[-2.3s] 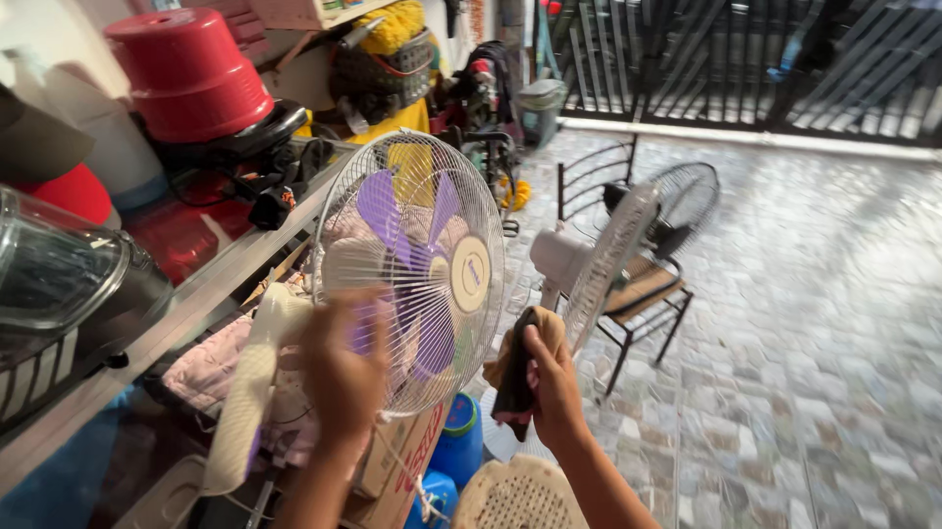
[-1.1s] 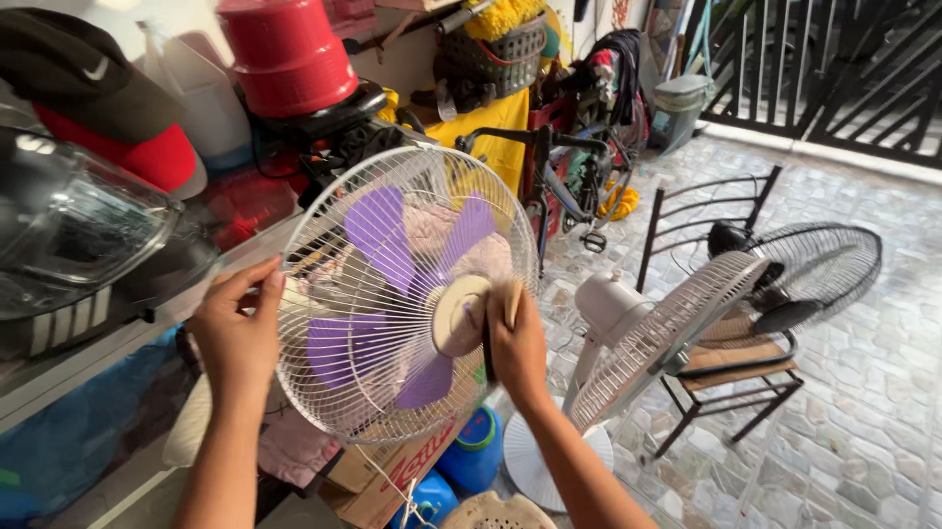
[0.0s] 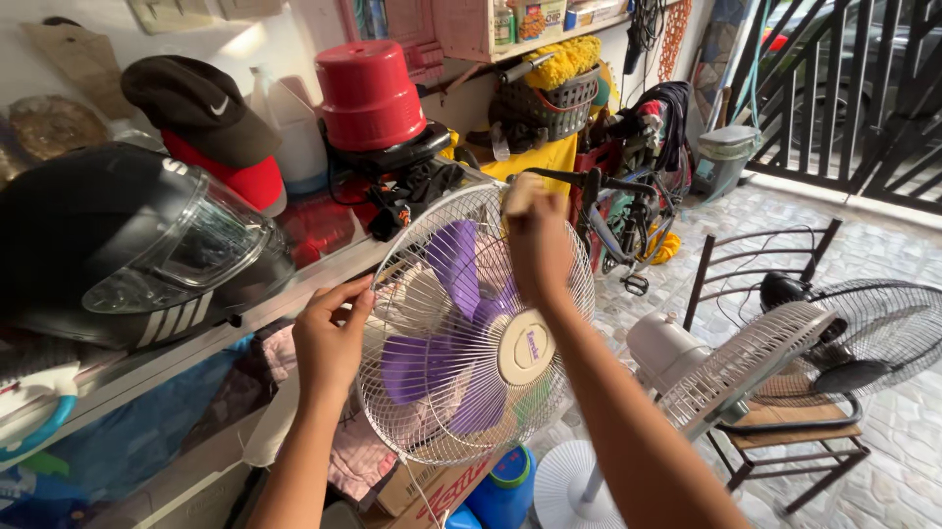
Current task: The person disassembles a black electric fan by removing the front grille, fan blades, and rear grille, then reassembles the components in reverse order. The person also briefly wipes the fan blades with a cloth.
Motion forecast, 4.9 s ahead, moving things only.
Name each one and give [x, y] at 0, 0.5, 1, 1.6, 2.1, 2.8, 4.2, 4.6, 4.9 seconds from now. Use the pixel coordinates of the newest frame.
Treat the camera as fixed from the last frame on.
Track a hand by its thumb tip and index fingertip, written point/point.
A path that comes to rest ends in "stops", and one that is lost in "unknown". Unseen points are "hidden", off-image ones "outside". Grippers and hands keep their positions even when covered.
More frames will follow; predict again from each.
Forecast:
tan and black cloth: [521, 206] [478, 263] [464, 319] [574, 364] [520, 339] [555, 465] outside [928, 302] [878, 296]
left hand: [371, 294]/[370, 280] [367, 291]/[365, 276] [361, 286]/[361, 276] [365, 284]/[366, 276] [366, 290]/[367, 277] [351, 309]/[351, 297] outside [910, 319]/[882, 278] [878, 330]/[857, 281]
right hand: [509, 204]/[514, 213] [468, 297]/[473, 282] [470, 332]/[472, 309] [591, 324]/[595, 320] [511, 348]/[516, 330] [557, 460]/[563, 430] outside [929, 305]/[922, 300] [901, 315]/[897, 296]

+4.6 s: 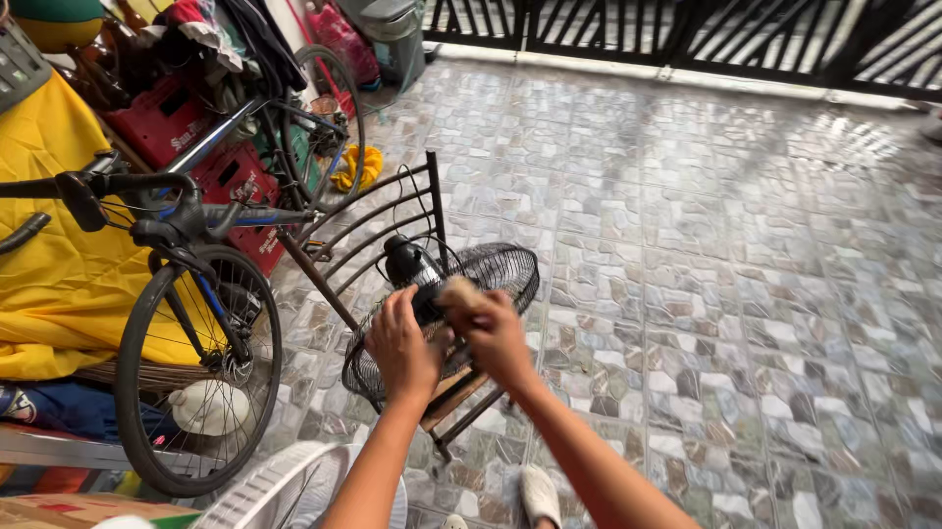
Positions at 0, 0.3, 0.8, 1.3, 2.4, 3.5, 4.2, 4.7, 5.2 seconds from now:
tan and black cloth: [456, 306] [433, 284] [423, 291] [500, 244] [533, 246] outside hidden hidden hidden
left hand: [450, 328]/[411, 287] [438, 337]/[400, 288] [433, 332]/[411, 292] [432, 294]/[427, 280] [415, 302]/[406, 286] outside unknown
right hand: [454, 316]/[455, 300] [452, 311]/[444, 289] [438, 324]/[430, 292] [493, 270]/[493, 253] [509, 271]/[510, 260] outside outside outside unknown

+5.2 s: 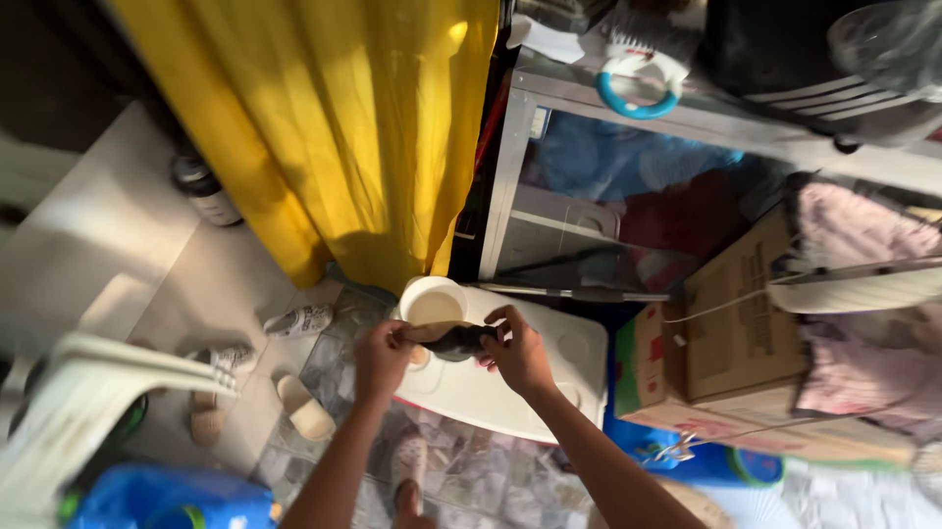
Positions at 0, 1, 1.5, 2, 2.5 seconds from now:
tan and black cloth: [450, 341] [448, 325] [445, 314] hidden hidden
left hand: [411, 339]/[408, 336] [457, 344]/[461, 335] [564, 385]/[570, 381] outside outside
right hand: [485, 341]/[488, 331] [471, 357]/[481, 342] [621, 455]/[610, 448] outside outside

